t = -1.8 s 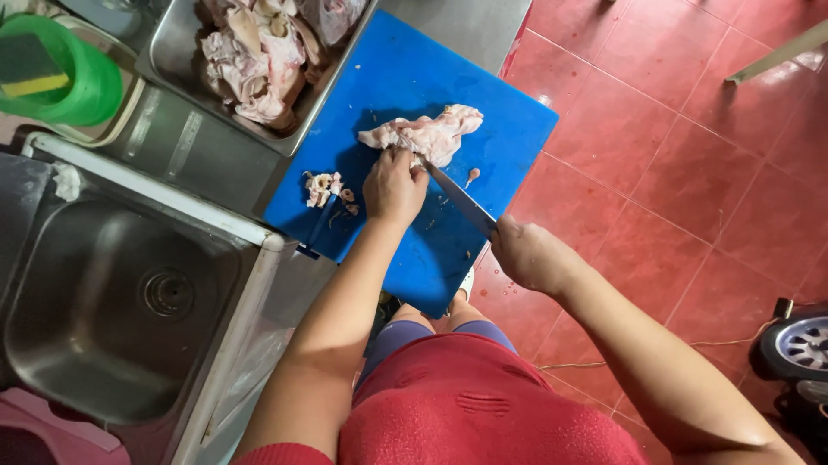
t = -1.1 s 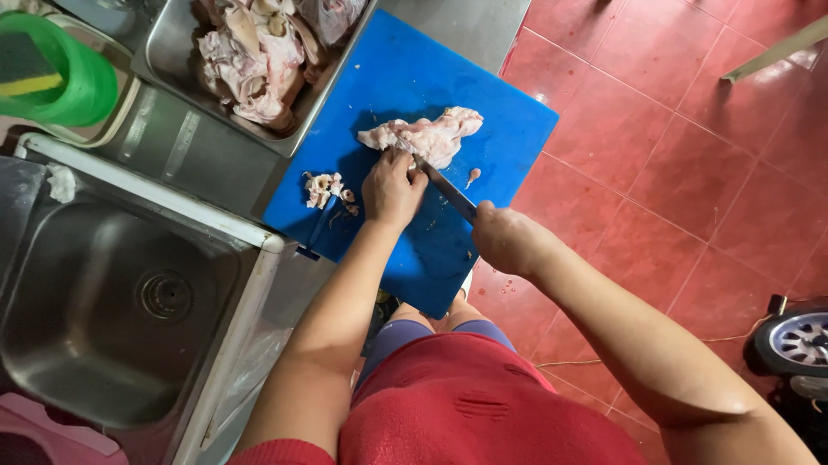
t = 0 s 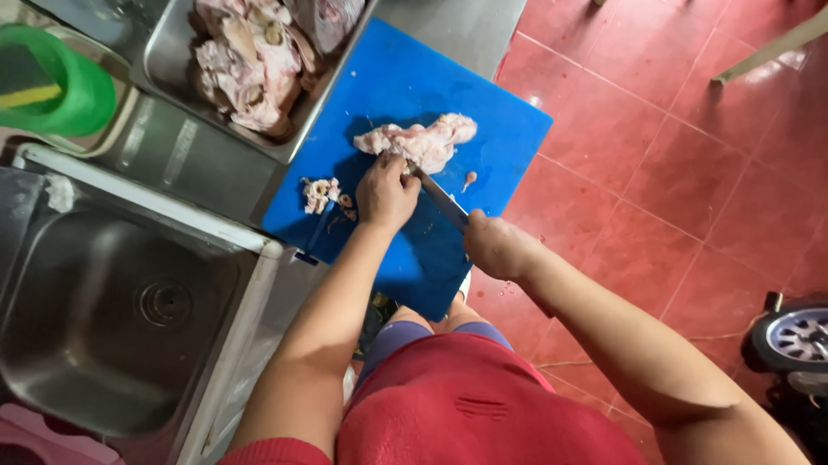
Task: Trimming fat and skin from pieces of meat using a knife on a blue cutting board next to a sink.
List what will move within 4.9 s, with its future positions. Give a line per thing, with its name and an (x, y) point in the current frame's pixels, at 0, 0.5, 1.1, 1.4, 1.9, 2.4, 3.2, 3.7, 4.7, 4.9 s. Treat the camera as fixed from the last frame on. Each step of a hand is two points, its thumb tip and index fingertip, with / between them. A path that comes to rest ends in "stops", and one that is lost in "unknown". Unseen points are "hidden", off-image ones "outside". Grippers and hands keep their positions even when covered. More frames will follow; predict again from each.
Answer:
large kitchen knife: (457, 216) (492, 244) (492, 251) (494, 253) (491, 256) (490, 261) (472, 245) (473, 245) (459, 225) (466, 217)
pale pink piece of meat with skin: (419, 142) (422, 147) (422, 147) (424, 147) (424, 145) (423, 155) (422, 161) stops
left hand: (410, 178)/(405, 168) (397, 180)/(392, 169) (382, 160)/(378, 155) (401, 173)/(385, 154) (410, 168)/(404, 160) (406, 183)/(402, 173) (406, 193)/(400, 180) (402, 188)/(396, 182) stops
right hand: (467, 236)/(480, 232) (501, 254)/(509, 262) (501, 268)/(506, 277) (501, 272)/(502, 280) (499, 276)/(503, 283) (498, 281)/(502, 290) (481, 260)/(490, 259) (483, 261)/(492, 265) (479, 244)/(487, 241) (497, 233)/(500, 231)

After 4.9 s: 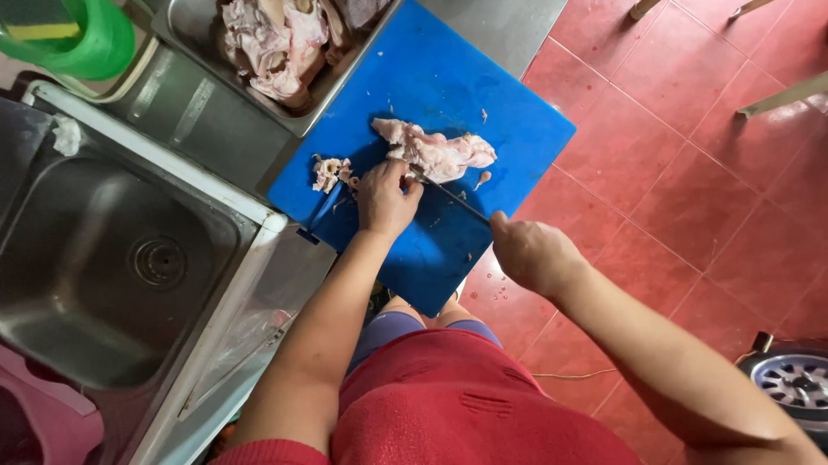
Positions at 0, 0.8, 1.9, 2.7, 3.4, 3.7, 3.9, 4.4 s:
large kitchen knife: (477, 216) (471, 198) (455, 195) (452, 200) (452, 205) (449, 206) (466, 222) (479, 255)
pale pink piece of meat with skin: (435, 152) (429, 151) (425, 151) (422, 147) (418, 148) (419, 150) stops
right hand: (506, 236)/(509, 235) (500, 213)/(504, 206) (483, 213)/(481, 204) (475, 215)/(479, 211) (473, 223)/(478, 216) (469, 224)/(475, 217) (480, 243)/(491, 239) (491, 275)/(497, 274)

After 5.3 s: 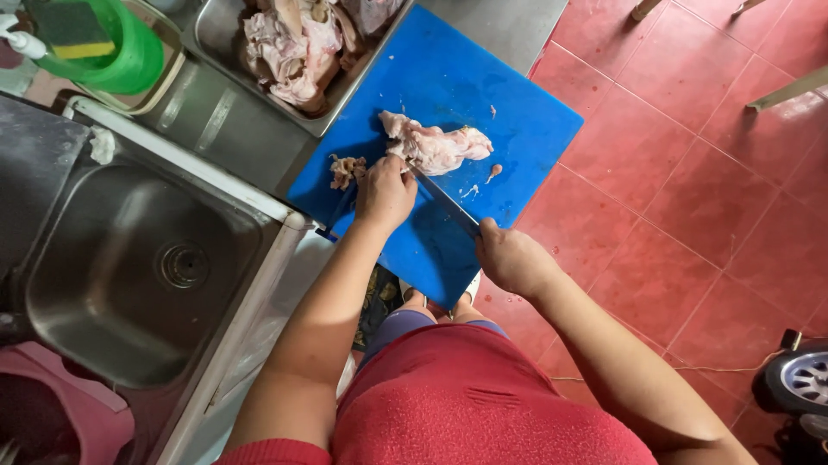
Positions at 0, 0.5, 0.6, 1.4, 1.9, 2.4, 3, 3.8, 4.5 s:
large kitchen knife: (468, 223) (460, 210) (459, 207) (453, 198) (454, 213) (450, 212) (454, 227) (470, 219) (473, 208)
pale pink piece of meat with skin: (433, 145) (430, 149) (431, 148) (422, 149) (423, 155) (423, 158) (421, 152) (424, 141) (427, 137)
left hand: (410, 173)/(402, 167) (411, 175)/(402, 163) (410, 174)/(401, 161) (403, 177)/(394, 165) (396, 186)/(393, 169) (394, 198)/(390, 182) (393, 204)/(387, 194) (397, 166)/(396, 160) (404, 168)/(399, 164)
right hand: (478, 240)/(492, 241) (475, 232)/(484, 225) (475, 227)/(483, 222) (476, 226)/(475, 206) (463, 225)/(477, 226) (460, 233)/(468, 235) (466, 243)/(478, 239) (478, 238)/(493, 243) (475, 219)/(484, 232)

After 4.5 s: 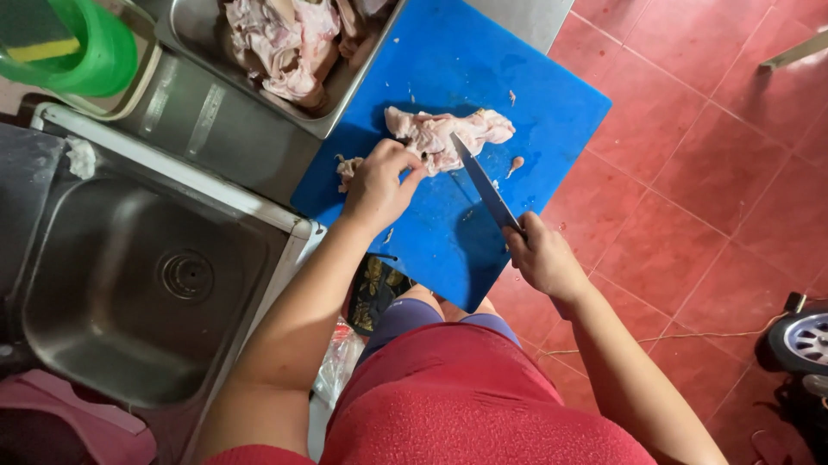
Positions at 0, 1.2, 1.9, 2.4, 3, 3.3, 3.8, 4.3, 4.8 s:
large kitchen knife: (503, 216) (521, 234) (522, 233) (521, 236) (519, 233) (517, 235) (518, 242) stops
pale pink piece of meat with skin: (445, 136) (447, 141) (449, 141) (447, 142) (471, 133) (472, 133) (473, 137) stops
left hand: (424, 175)/(419, 171) (422, 162)/(421, 158) (427, 176)/(428, 172) (423, 149)/(406, 136) (455, 160)/(441, 164) (455, 157)/(442, 164) (457, 173)/(446, 175) (480, 176)/(480, 155) (462, 181)/(464, 167)
right hand: (506, 229)/(515, 241) (526, 251)/(525, 261) (526, 253)/(529, 265) (524, 253)/(526, 265) (532, 251)/(536, 262) (530, 251)/(534, 263) (530, 255)/(533, 269) stops

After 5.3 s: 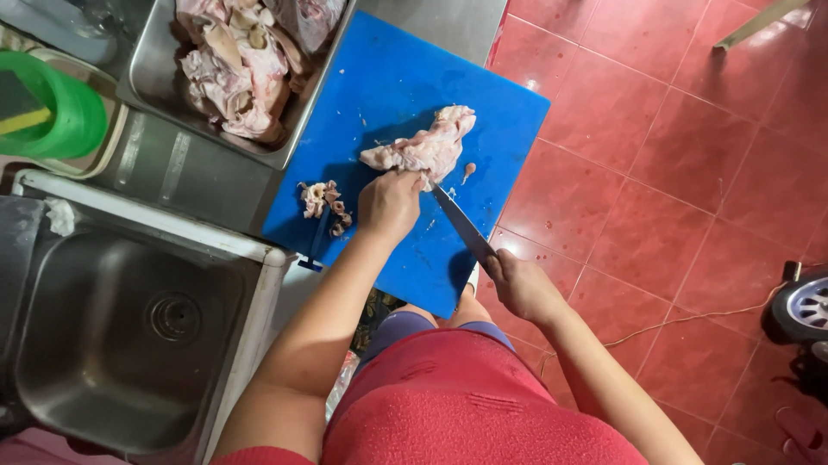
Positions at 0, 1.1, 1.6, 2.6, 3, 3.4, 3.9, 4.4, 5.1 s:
large kitchen knife: (480, 249) (485, 249) (488, 245) (485, 237) (494, 221) (505, 210) (466, 227) (458, 202) (448, 127)
pale pink piece of meat with skin: (426, 149) (429, 145) (427, 143) (425, 131) (425, 139) (419, 132) (427, 141) (434, 139) (425, 108)
left hand: (419, 182)/(416, 182) (417, 181)/(415, 174) (415, 182)/(412, 169) (405, 146)/(396, 147) (412, 162)/(401, 156) (401, 137)/(410, 133) (423, 163)/(409, 169) (431, 151)/(420, 142) (435, 130)/(428, 109)
right hand: (490, 259)/(497, 267) (493, 262)/(502, 274) (497, 253)/(504, 271) (492, 246)/(493, 261) (500, 235)/(501, 249) (511, 221)/(502, 234) (473, 240)/(480, 249) (462, 232)/(475, 232) (454, 150)/(465, 148)

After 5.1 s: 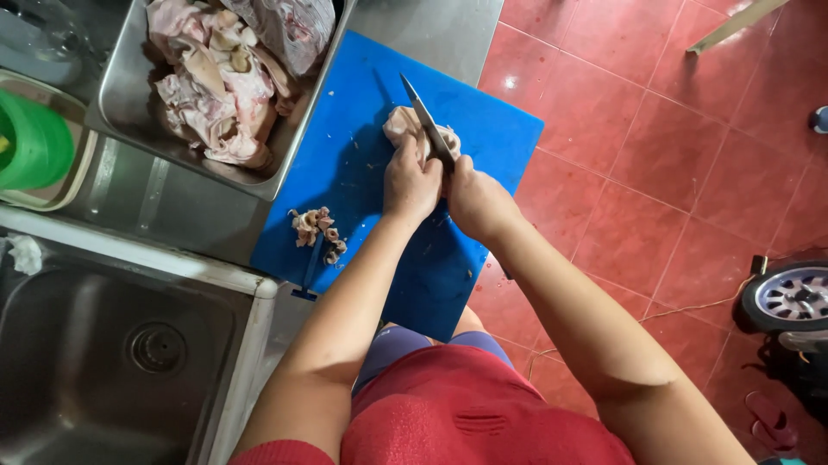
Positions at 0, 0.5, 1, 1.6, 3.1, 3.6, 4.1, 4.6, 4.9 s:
large kitchen knife: (446, 159) (447, 164) (456, 198) (458, 208) (451, 194) (453, 202) (449, 200) (500, 194) (501, 201)
pale pink piece of meat with skin: (422, 138) (423, 138) (434, 155) (435, 159) (430, 155) (432, 155) (424, 145) stops
left hand: (433, 160)/(425, 138) (431, 167)/(422, 150) (426, 158)/(418, 145) (421, 159)/(415, 144) (414, 169)/(416, 153) (410, 159)/(406, 151) (410, 165)/(415, 150) (405, 133)/(397, 150) (424, 160)/(409, 147)
right hand: (453, 182)/(463, 178) (448, 189)/(458, 185) (467, 222)/(476, 211) (468, 228)/(475, 210) (460, 218)/(469, 214) (464, 221)/(472, 205) (460, 217)/(470, 207) (505, 210)/(514, 209) (504, 216)/(507, 218)

